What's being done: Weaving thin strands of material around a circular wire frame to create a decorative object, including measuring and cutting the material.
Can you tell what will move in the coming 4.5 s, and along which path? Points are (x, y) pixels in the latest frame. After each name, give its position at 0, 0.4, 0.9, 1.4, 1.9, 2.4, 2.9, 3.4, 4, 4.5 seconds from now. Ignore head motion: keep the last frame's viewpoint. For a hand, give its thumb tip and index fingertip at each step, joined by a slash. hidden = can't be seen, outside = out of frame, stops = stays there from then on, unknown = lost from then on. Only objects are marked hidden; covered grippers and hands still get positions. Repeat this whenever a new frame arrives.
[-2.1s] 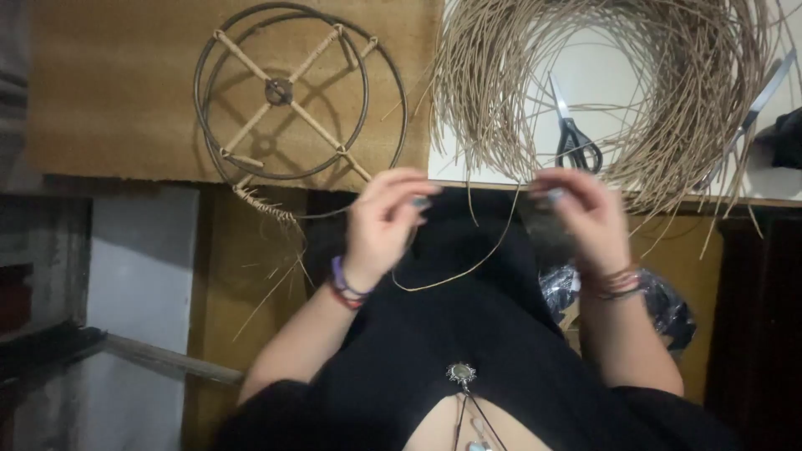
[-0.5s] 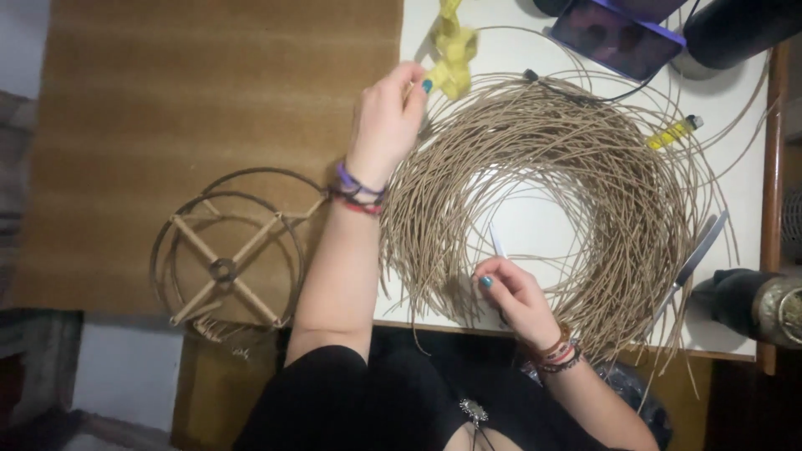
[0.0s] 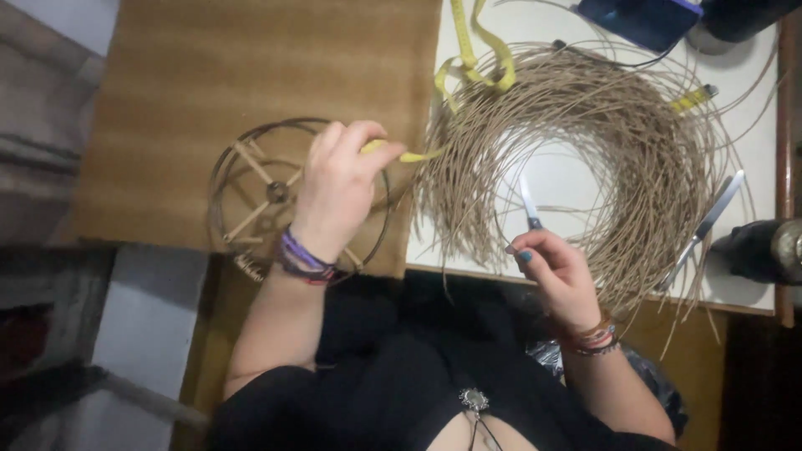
yellow measuring tape: (461, 73) (384, 135) (377, 131) (403, 140) (426, 138) (420, 155) (411, 183) (412, 162) (396, 27) (355, 88)
thin tan strand: (501, 269) (351, 321) (312, 314) (270, 228) (310, 276) (285, 252) (255, 282) (256, 204) outside (271, 177)
left hand: (381, 152)/(400, 156) (323, 291)/(341, 298) (282, 256)/(269, 230) (199, 233)/(201, 226) (219, 271)/(105, 268) (191, 290)/(210, 291) (132, 325)/(153, 327) (118, 247)/(136, 241) outside (226, 175)/(232, 160)
right hand: (524, 248)/(512, 248) (353, 283)/(359, 295) (328, 257)/(328, 261) (364, 236)/(353, 226) (339, 251)/(339, 244) (377, 232)/(376, 228) (373, 231)/(370, 227) (404, 170)/(400, 159) outside (337, 170)/(320, 180)

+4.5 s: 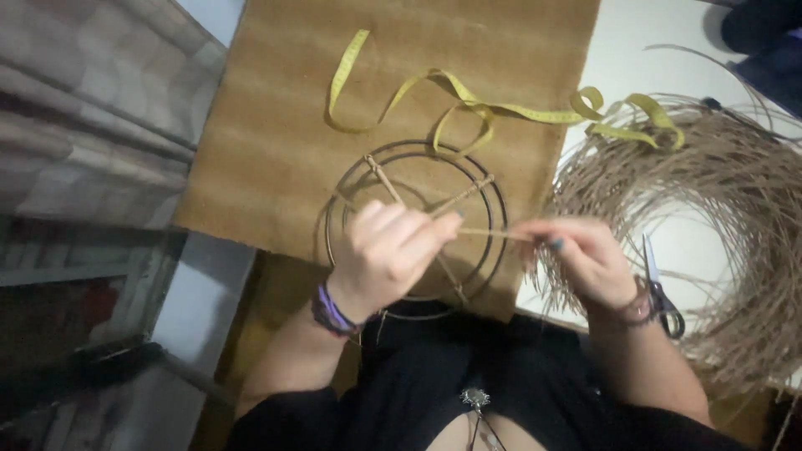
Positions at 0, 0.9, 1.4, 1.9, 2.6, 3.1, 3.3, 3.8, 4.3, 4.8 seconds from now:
thin tan strand: (482, 233) (454, 419) outside hidden hidden hidden hidden hidden hidden hidden
thin tan strand: hidden hidden hidden hidden hidden hidden (671, 210) (631, 313) (648, 304) (680, 279)
left hand: (458, 232)/(465, 218) (395, 415)/(409, 412) (247, 414)/(245, 393) (541, 411)/(556, 397) (602, 371)/(613, 361) (587, 373)/(604, 369) (581, 371)/(598, 366) (582, 327)/(603, 307) (634, 264)/(650, 247) (663, 178)/(688, 152)
right hand: (550, 235)/(511, 234) (511, 399)/(501, 376) (434, 418)/(411, 390) (562, 379)/(549, 360) (653, 223)/(646, 222) (655, 212)/(651, 213) (680, 214)/(671, 212) (675, 339)/(658, 341) (687, 357)/(661, 361) (710, 349)/(698, 363)

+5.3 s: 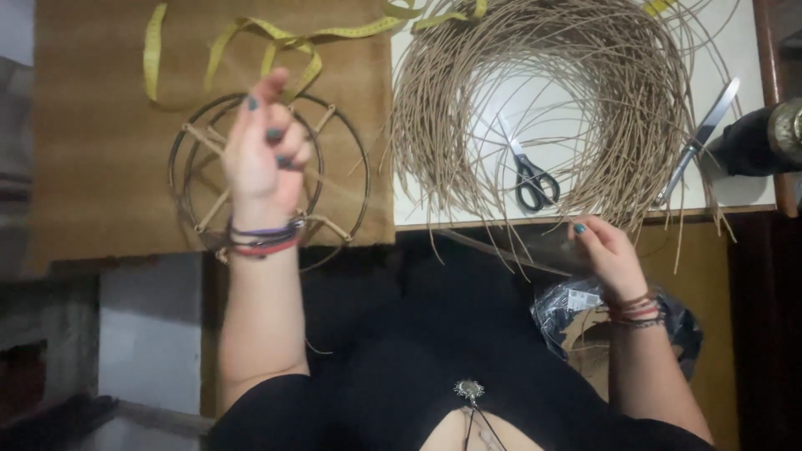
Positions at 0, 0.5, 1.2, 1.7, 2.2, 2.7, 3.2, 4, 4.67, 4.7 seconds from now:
thin tan strand: (470, 241) (411, 257) (397, 247) (360, 257) (353, 265) (410, 396) (382, 353) (411, 350) (321, 279) (319, 277)
left hand: (254, 94)/(283, 75) (380, 240)/(409, 214) (320, 210)/(341, 208) (231, 210)/(238, 208) (229, 229)/(233, 235) (319, 280)/(327, 258) (314, 267)/(302, 240) (329, 262)/(333, 264) (306, 288)/(310, 280) (302, 291)/(305, 282)
right hand: (578, 224)/(570, 241) (441, 275)/(431, 280) (438, 257)/(431, 262) (449, 288)/(446, 294) (455, 280)/(455, 283) (344, 260)/(336, 255) (317, 260)/(323, 260) (358, 269)/(366, 269) (341, 274)/(335, 279) (339, 275)/(334, 280)

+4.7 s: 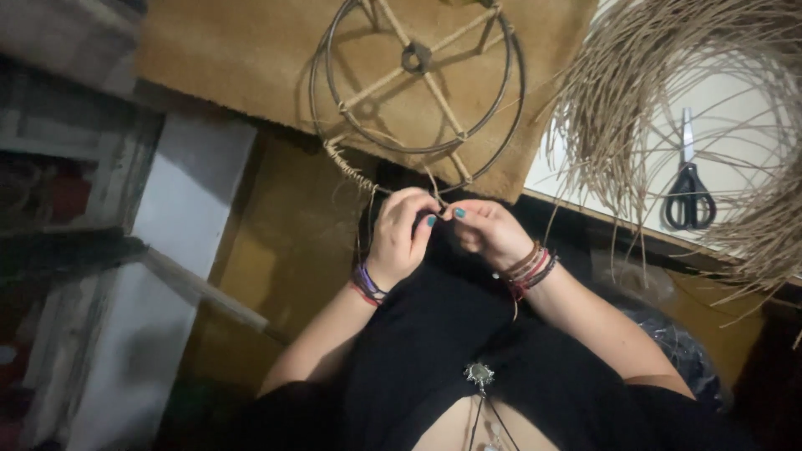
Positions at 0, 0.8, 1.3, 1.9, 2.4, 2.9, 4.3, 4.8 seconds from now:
thin tan strand: (442, 207) (441, 205) (432, 191) (429, 210) (442, 197) (470, 272) (390, 218) (390, 218)
left hand: (432, 214)/(438, 206) (430, 191)/(439, 195) (396, 148)/(406, 145) (435, 225)/(426, 237) (442, 210)/(449, 197) (435, 202)/(440, 199) (557, 263)/(576, 244) (659, 206)/(693, 184)
right hand: (455, 213)/(447, 216) (459, 212)/(451, 209) (454, 221)/(450, 222) (442, 235)/(428, 233) (442, 247)/(450, 247) (449, 188)/(459, 193) (739, 158)/(750, 123) (771, 195)/(745, 196)

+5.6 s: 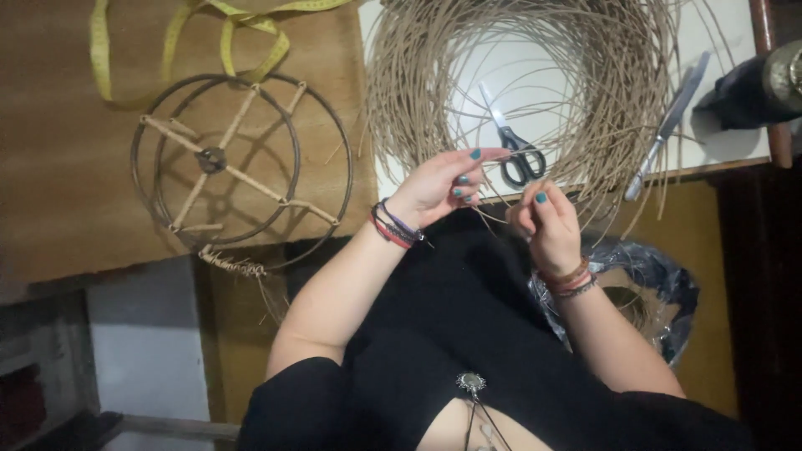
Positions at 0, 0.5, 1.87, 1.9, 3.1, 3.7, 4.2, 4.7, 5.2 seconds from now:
thin tan strand: (501, 194) (532, 190) (454, 255) (449, 254) (315, 267) (330, 290) (253, 348) (304, 271) (293, 270)
left hand: (483, 156)/(506, 152) (471, 121)/(482, 93) (374, 181)/(388, 164) (381, 180)/(410, 173) (251, 225)/(281, 238) (199, 326)/(222, 284) (312, 269)/(275, 250) (341, 304)/(340, 307) (288, 244)/(277, 228)
right hand: (540, 191)/(524, 201) (613, 169)/(594, 174) (537, 217)/(520, 222) (525, 219)/(509, 225) (409, 280)/(406, 287) (396, 264)/(389, 268) (294, 247)/(301, 244) (341, 279)/(325, 275) (333, 259)/(327, 256)

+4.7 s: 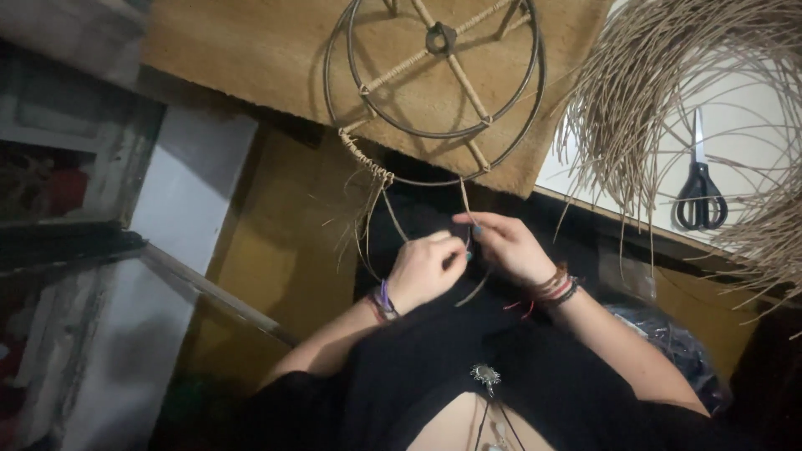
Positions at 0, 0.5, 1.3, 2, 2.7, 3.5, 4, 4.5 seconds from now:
thin tan strand: (466, 207) (471, 201) (454, 196) (448, 200) (437, 197) (370, 207) (407, 215) (407, 215)
left hand: (465, 255)/(462, 258) (460, 172)/(464, 151) (450, 204)/(462, 199) (417, 161)/(430, 167) (450, 193)/(443, 181) (351, 207)/(345, 208) (539, 219)/(540, 221) (631, 189)/(652, 176)
right hand: (476, 231)/(459, 220) (480, 208)/(476, 203) (466, 212)/(455, 212) (465, 227)/(456, 221) (463, 217)/(470, 211) (472, 198)/(467, 183) (705, 153)/(723, 123) (689, 196)/(679, 186)

